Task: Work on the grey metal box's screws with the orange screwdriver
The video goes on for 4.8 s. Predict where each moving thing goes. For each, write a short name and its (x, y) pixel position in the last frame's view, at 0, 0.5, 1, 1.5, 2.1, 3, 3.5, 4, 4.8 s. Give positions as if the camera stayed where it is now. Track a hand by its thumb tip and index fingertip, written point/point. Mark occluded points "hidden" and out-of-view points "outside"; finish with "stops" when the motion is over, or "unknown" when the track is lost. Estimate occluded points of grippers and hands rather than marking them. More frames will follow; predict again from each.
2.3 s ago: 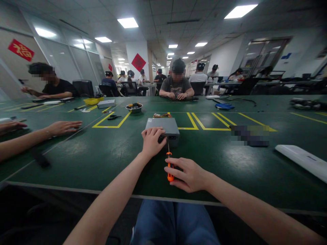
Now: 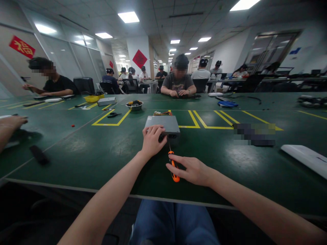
orange and black screwdriver: (173, 164) (175, 164) (190, 162) (188, 161) (190, 160) (189, 160) (188, 160) (187, 158) (191, 160)
right hand: (177, 168)/(169, 166) (177, 164)/(171, 161) (187, 161)/(185, 160) (187, 160)/(184, 159) (185, 159)/(183, 156) (183, 168)/(188, 164) (183, 170)/(188, 165) (189, 176)/(184, 163) (186, 167)/(188, 165)

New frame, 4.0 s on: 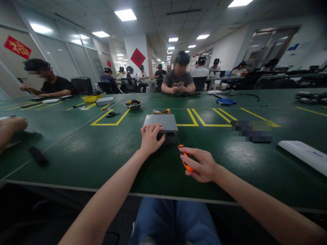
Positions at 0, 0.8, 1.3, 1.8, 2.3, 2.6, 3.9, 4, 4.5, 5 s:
orange and black screwdriver: (184, 156) (189, 157) (185, 161) (186, 161) (184, 164) (181, 163) (176, 155) (176, 155) (176, 155) (173, 158)
left hand: (163, 135)/(164, 130) (163, 135)/(164, 130) (163, 135)/(163, 130) (163, 135)/(163, 130) (163, 135)/(163, 130) (163, 135)/(163, 130) (163, 135)/(163, 130) (163, 135)/(163, 130) (163, 136)/(164, 129) (166, 138)/(168, 139)
right hand: (187, 173)/(182, 161) (184, 164)/(186, 162) (186, 175)/(181, 165) (185, 174)/(183, 163) (181, 166)/(184, 167) (184, 164)/(178, 161) (174, 155)/(173, 153) (174, 154)/(172, 152) (173, 154)/(172, 152) (171, 174)/(168, 162)

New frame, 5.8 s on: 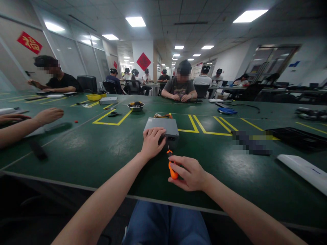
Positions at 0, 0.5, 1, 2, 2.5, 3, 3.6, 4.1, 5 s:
orange and black screwdriver: (171, 162) (169, 163) (167, 164) (166, 164) (167, 165) (168, 165) (165, 166) (167, 165) (170, 164)
right hand: (172, 179)/(170, 168) (171, 182)/(165, 168) (168, 183)/(165, 170) (168, 184)/(163, 172) (166, 181)/(160, 174) (168, 178)/(167, 174) (168, 173)/(161, 170) (169, 171)/(162, 168) (171, 165)/(165, 161)

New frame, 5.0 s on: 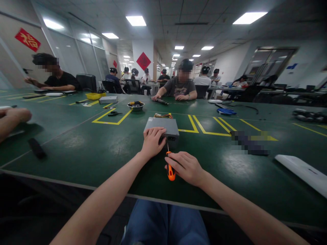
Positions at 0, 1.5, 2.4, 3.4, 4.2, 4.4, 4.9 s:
orange and black screwdriver: (170, 163) (182, 162) (181, 161) (181, 163) (179, 164) (182, 165) (185, 159)
right hand: (171, 164)/(166, 160) (183, 163)/(177, 159) (180, 172)/(177, 159) (179, 179)/(180, 169) (181, 173)/(175, 166) (180, 170)/(180, 168) (183, 172)/(183, 162)

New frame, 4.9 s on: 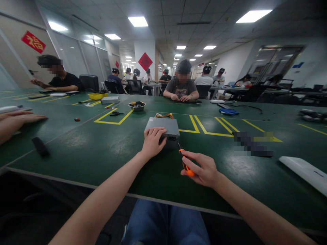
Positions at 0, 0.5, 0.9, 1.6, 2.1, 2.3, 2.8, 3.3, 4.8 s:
orange and black screwdriver: (185, 160) (187, 158) (189, 158) (189, 158) (189, 157) (189, 158) (188, 159) (182, 162) (172, 161)
right hand: (183, 172)/(183, 163) (187, 172)/(185, 161) (187, 170)/(186, 162) (189, 171)/(185, 161) (186, 168)/(187, 161) (189, 173)/(185, 163) (184, 171)/(185, 163) (182, 176)/(182, 166) (175, 178)/(170, 169)

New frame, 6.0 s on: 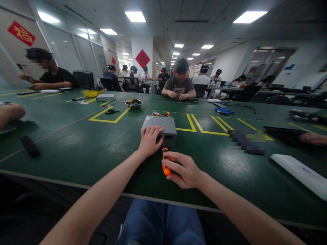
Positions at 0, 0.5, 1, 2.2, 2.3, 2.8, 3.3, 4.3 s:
right hand: (170, 177)/(163, 164) (164, 179)/(163, 165) (167, 178)/(161, 165) (164, 181)/(159, 166) (163, 181)/(161, 168) (162, 179)/(160, 169) (163, 180)/(161, 170) (164, 179)/(162, 168)

